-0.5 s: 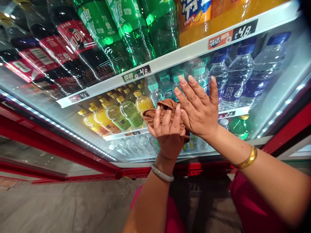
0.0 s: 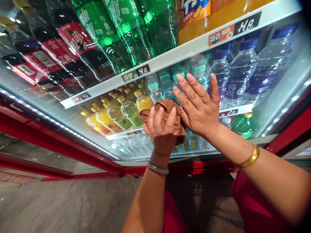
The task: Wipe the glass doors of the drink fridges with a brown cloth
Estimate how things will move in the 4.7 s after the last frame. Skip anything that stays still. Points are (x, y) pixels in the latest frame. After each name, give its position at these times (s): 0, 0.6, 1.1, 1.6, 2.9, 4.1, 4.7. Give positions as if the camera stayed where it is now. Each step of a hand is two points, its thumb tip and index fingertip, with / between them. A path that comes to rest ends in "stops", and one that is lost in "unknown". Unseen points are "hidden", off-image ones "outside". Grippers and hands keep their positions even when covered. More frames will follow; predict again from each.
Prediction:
brown cloth: (163, 118) (141, 114) (152, 125) (157, 127) (177, 116) hidden (189, 106)
left hand: (176, 121)/(171, 109) (160, 118)/(145, 107) (164, 127)/(159, 119) (173, 130)/(167, 122) (202, 136)/(195, 113) (162, 123)/(150, 107) (161, 125)/(151, 109)
right hand: (178, 108)/(169, 89) (181, 109)/(172, 91) (181, 109)/(170, 92) (193, 125)/(183, 113) (200, 146)/(187, 121) unknown

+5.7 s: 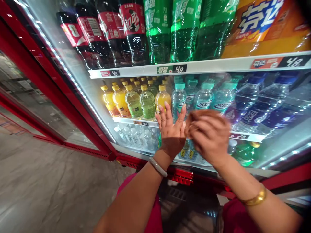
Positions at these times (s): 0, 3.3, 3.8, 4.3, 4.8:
brown cloth: (204, 124) (158, 80) (176, 54) (197, 40) outside
left hand: (181, 123)/(184, 106) (134, 103)/(134, 83) (147, 92)/(136, 58) (158, 85)/(152, 43) (170, 59)/outside
right hand: (195, 132)/(194, 133) (152, 85)/(154, 80) (164, 61)/(163, 57) (181, 67)/(179, 60) outside

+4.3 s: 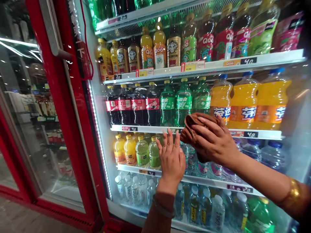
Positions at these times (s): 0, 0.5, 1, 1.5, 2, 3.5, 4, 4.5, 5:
brown cloth: (199, 133) (221, 122) (244, 122) (267, 127) (277, 128) outside outside outside outside
left hand: (176, 149)/(176, 132) (186, 140)/(192, 122) (200, 132)/(211, 114) (209, 130)/(220, 110) (218, 133)/(230, 112) (277, 132)/(288, 106) (282, 104)/(305, 74) (280, 83)/(301, 49) (254, 65)/(266, 30)
right hand: (192, 143)/(190, 140) (206, 124)/(202, 119) (227, 125)/(230, 120) (248, 127)/(249, 122) (254, 128)/(255, 124) outside/(310, 129) outside unknown

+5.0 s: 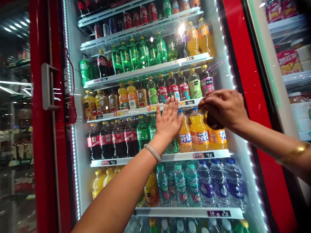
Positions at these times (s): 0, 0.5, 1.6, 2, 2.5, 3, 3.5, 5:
brown cloth: (213, 112) hidden (169, 112) (163, 124) (144, 128) (135, 130) (118, 138) (80, 129)
left hand: (181, 115)/(179, 98) (173, 114)/(170, 99) (148, 119)/(147, 104) (137, 123)/(138, 109) (124, 131)/(124, 118) (116, 135)/(116, 122) (103, 137)/(102, 124) (70, 148)/(69, 135)

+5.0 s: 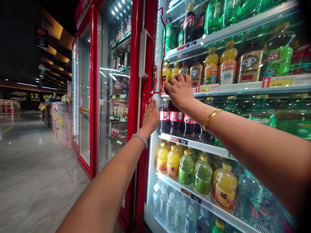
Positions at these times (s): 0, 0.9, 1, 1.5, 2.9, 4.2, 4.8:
brown cloth: (174, 94) (192, 119) (193, 113) (208, 124) (305, 172) outside outside
left hand: (157, 112)/(157, 100) (168, 128)/(166, 115) (169, 128)/(168, 114) (176, 136)/(176, 120) (238, 165)/(242, 143) outside outside
right hand: (168, 94)/(164, 92) (186, 116)/(181, 113) (188, 108)/(183, 105) (200, 122)/(194, 116) (288, 167)/(281, 159) outside outside

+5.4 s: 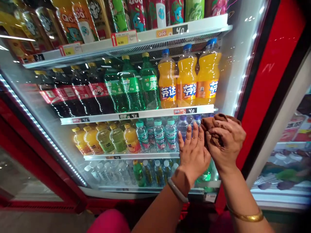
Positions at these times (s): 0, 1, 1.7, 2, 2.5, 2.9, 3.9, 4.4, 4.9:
brown cloth: (216, 128) (239, 142) (241, 151) (244, 145) (237, 152) (231, 161) (220, 151) (223, 147) (222, 151)
left hand: (203, 148)/(203, 126) (217, 157)/(217, 137) (226, 154)/(233, 137) (230, 155)/(234, 139) (219, 164)/(221, 149) (212, 160)/(214, 146) (204, 164)/(205, 149) (213, 177)/(218, 163) (222, 161)/(229, 147)
right hand: (208, 132)/(213, 131) (238, 136)/(243, 133) (232, 160)/(238, 150) (237, 153)/(238, 142) (240, 157)/(242, 145) (232, 163)/(237, 153) (218, 154)/(220, 145) (219, 154)/(227, 141) (248, 162)/(237, 142)

